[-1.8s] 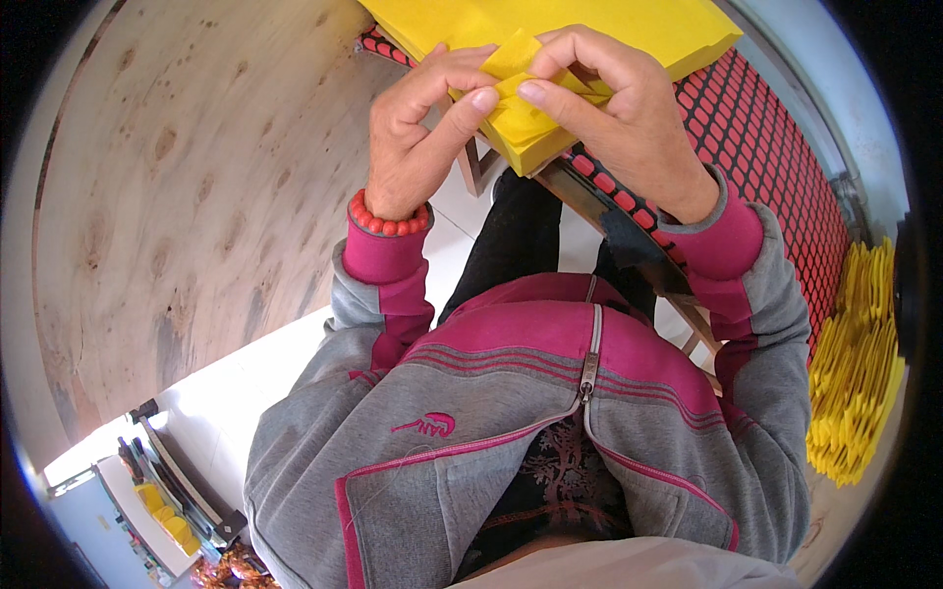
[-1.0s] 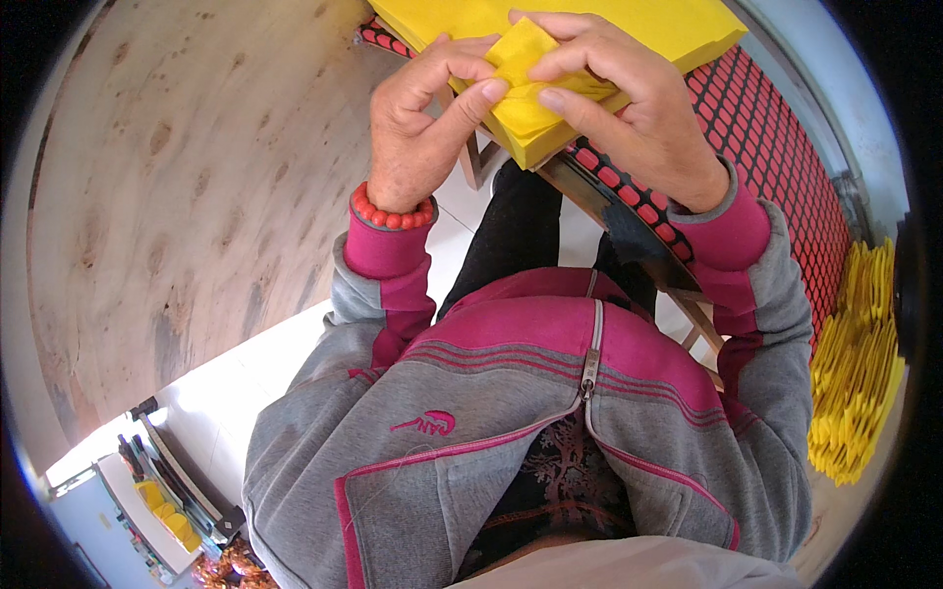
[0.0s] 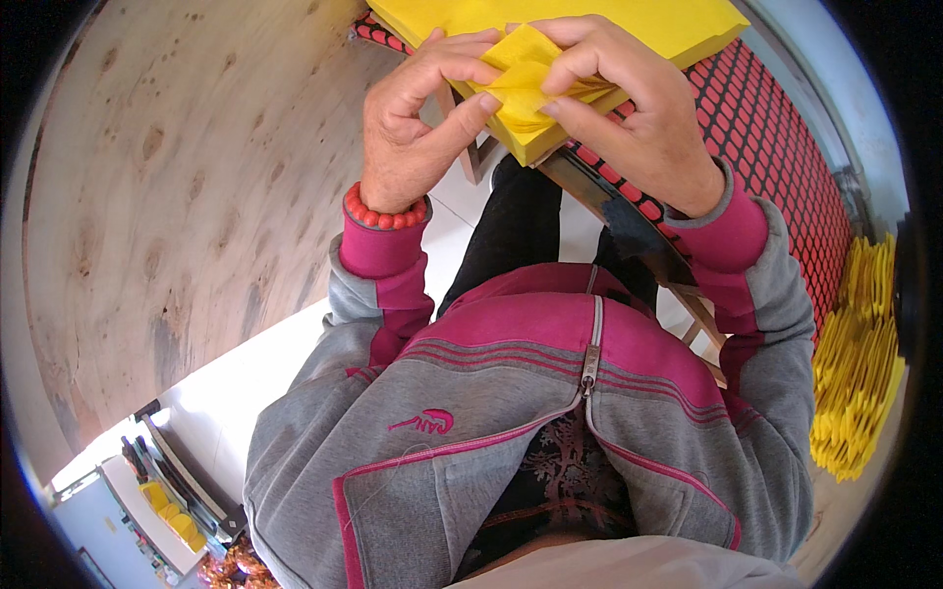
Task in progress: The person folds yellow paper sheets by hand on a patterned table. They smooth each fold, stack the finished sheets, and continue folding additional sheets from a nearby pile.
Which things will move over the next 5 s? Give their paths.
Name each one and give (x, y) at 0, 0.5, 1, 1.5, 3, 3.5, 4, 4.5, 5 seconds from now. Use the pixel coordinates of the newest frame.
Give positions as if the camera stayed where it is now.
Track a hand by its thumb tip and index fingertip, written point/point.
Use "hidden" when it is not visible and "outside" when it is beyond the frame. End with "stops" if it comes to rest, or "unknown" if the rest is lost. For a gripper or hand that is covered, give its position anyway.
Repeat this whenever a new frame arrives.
yellow paper sheets: (523, 52) (523, 51) (522, 51) (531, 44) (567, 28) (571, 27) (556, 27) (544, 29) (542, 33)
left hand: (488, 101)/(491, 82) (486, 101)/(493, 86) (490, 101)/(494, 86) (494, 97)/(496, 82) (479, 71)/(503, 68) (474, 56)/(518, 57) (451, 66)/(496, 59) (453, 85)/(491, 68) (466, 91)/(490, 73)
right hand: (560, 98)/(559, 82) (553, 114)/(559, 66) (553, 95)/(549, 57) (571, 75)/(569, 42) (638, 243)/(644, 235) (620, 249)/(639, 237) (570, 119)/(555, 100) (553, 107)/(554, 87) (555, 103)/(556, 88)

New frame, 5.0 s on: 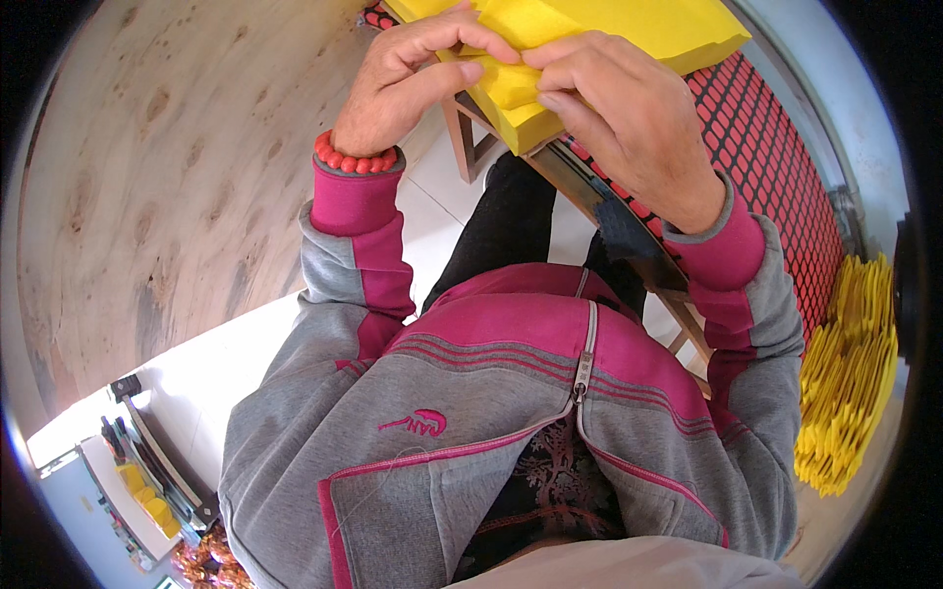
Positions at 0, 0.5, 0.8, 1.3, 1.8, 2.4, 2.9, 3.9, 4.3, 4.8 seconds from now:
yellow paper sheets: (545, 27) (540, 33) (523, 43) (526, 46) (527, 47) (526, 45) (525, 45) (549, 55) (500, 71) (554, 45)
left hand: (467, 78)/(491, 63) (490, 77)/(485, 73) (492, 72)/(481, 69) (483, 74)/(476, 68) (488, 81)/(480, 70) (489, 66)/(481, 58) (489, 66)/(479, 56) (470, 55)/(463, 34) (451, 14)/(433, 0) (467, 50)/(494, 46)
right hand: (553, 94)/(554, 79) (552, 91)/(558, 71) (553, 98)/(561, 73) (549, 95)/(570, 77) (551, 94)/(573, 75) (548, 95)/(563, 78) (545, 99)/(553, 79) (613, 78)/(631, 45) (607, 269)/(604, 255) (635, 244)/(637, 239)

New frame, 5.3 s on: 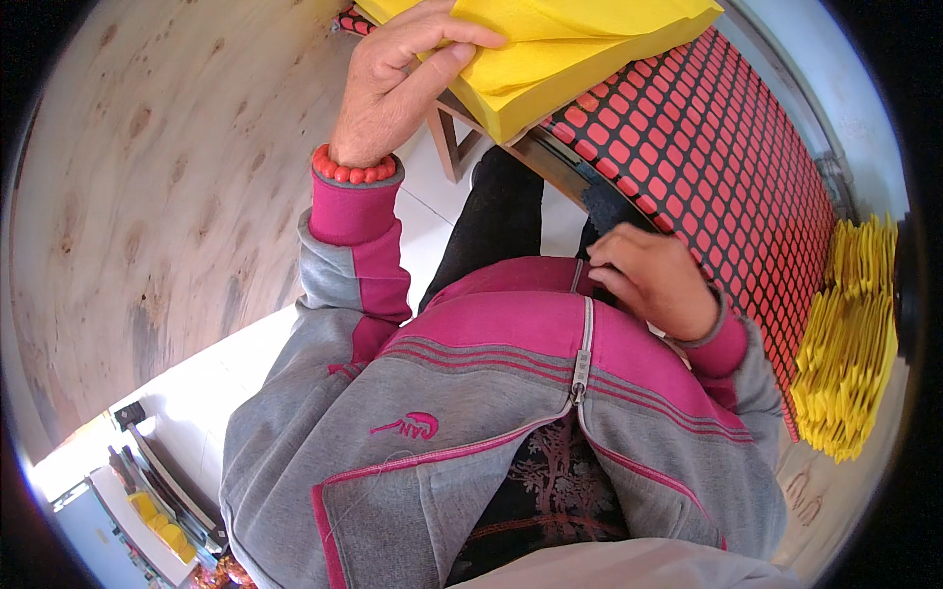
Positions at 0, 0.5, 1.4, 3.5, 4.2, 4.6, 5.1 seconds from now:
yellow paper sheets: (545, 18) (520, 10) (498, 29) (496, 36) stops
left hand: (455, 50)/(486, 44) (449, 47)/(482, 41) (455, 57)/(458, 44) (469, 58)/(463, 53) stops
right hand: (596, 273)/(600, 257) (530, 89)/(517, 65) (527, 83)/(535, 61) (520, 78)/(528, 62) (522, 82)/(533, 62) (529, 88)/(541, 65) (534, 83)/(541, 64)

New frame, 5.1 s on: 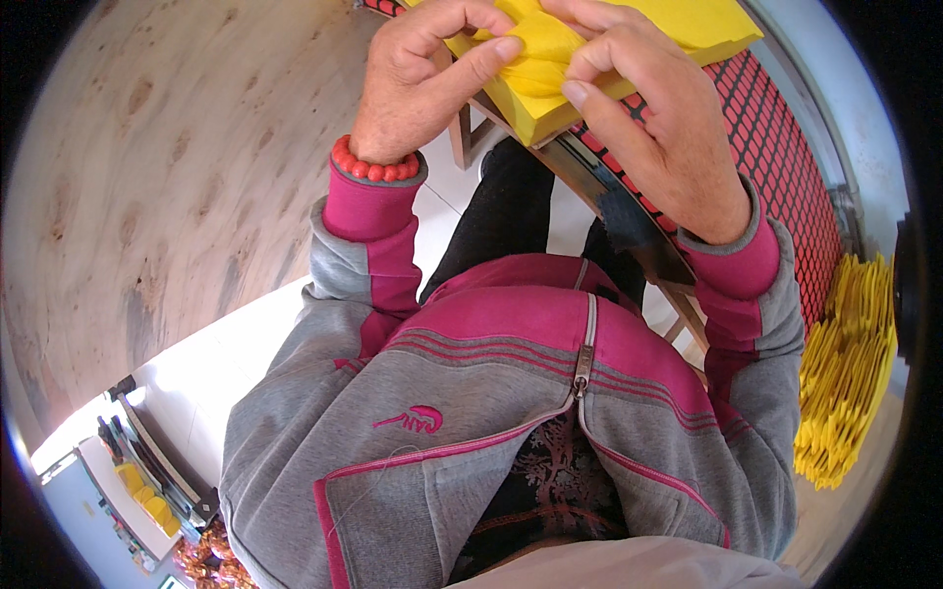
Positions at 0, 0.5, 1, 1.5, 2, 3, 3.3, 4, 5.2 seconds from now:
yellow paper sheets: (541, 34) (534, 30) (538, 71) (533, 64) (582, 22) (559, 6) (545, 6) (568, 15) (551, 12)
left hand: (506, 50)/(499, 44) (496, 68)/(501, 39) (496, 42)/(492, 29) (486, 37)/(483, 13) (512, 60)/(520, 39) (508, 30)/(508, 27) (522, 56)/(506, 28) (467, 22)/(479, 8) (482, 73)/(498, 46)
right hand: (577, 90)/(589, 71) (579, 84)/(589, 67) (636, 163)/(653, 142) (634, 249)/(635, 234) (634, 229)/(640, 223) (584, 66)/(611, 50) (576, 48)/(597, 37) (564, 110)/(557, 85) (548, 81)/(549, 63)

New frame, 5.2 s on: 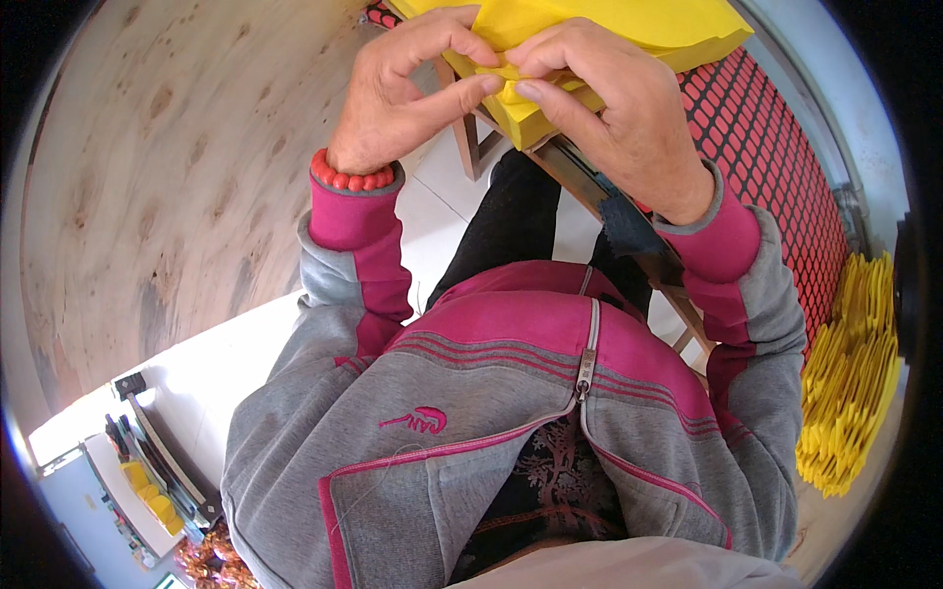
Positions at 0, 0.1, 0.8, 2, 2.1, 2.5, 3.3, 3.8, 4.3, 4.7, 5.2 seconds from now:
yellow paper sheets: (533, 22) (534, 22) (525, 23) (520, 37) (520, 36) (534, 36) (507, 57) (563, 35) (574, 31) (542, 26) (522, 33)
left hand: (475, 83)/(487, 57) (478, 82)/(485, 59) (482, 52)/(472, 42) (466, 93)/(491, 64) (471, 84)/(492, 58) (484, 74)/(485, 57) (446, 40)/(467, 32) (469, 56)/(499, 46) (474, 56)/(509, 53) (468, 67)/(505, 56) (489, 67)/(492, 49)
right hand: (531, 87)/(531, 70) (531, 85)/(531, 68) (540, 102)/(539, 79) (537, 104)/(553, 87) (538, 102)/(551, 86) (582, 42)/(588, 28) (633, 250)/(636, 237) (631, 253)/(638, 232) (592, 162)/(591, 132) (550, 104)/(544, 79) (549, 66)/(556, 43)

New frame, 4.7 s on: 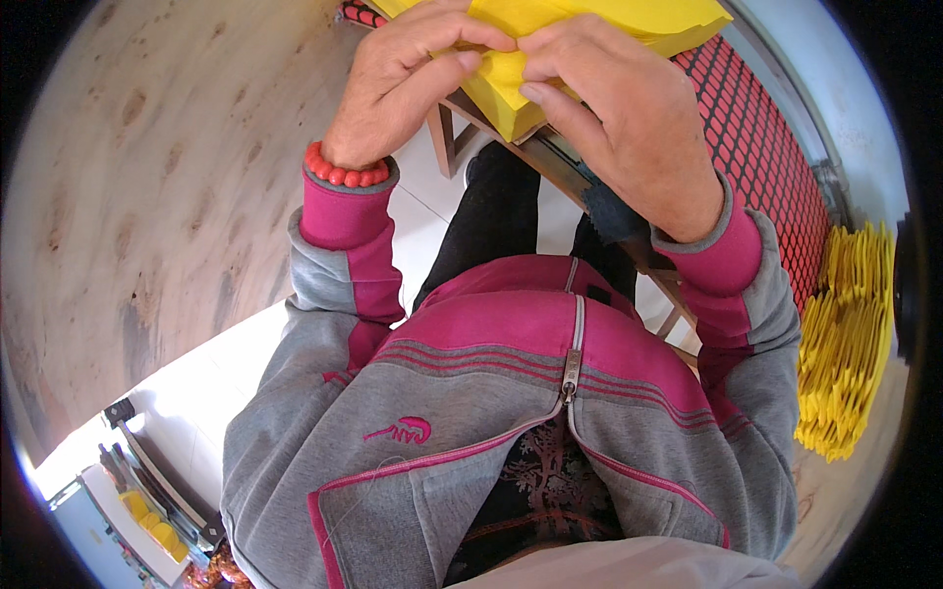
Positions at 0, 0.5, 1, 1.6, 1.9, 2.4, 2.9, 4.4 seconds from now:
yellow paper sheets: (533, 15) (513, 21) (544, 20) (523, 16) (516, 16) (507, 36) stops
left hand: (457, 57)/(493, 45) (476, 58)/(479, 39) (475, 43)/(470, 43) (469, 37)/(465, 31) (467, 56)/(472, 41) (473, 56)/(471, 49) (473, 53)/(478, 43) (478, 73)/(480, 51)
right hand: (543, 92)/(538, 67) (544, 54)/(552, 30) (548, 111)/(535, 85) (527, 84)/(522, 65) (530, 80)/(531, 64) (531, 90)/(539, 68) (530, 86)/(545, 67) (536, 89)/(544, 61)

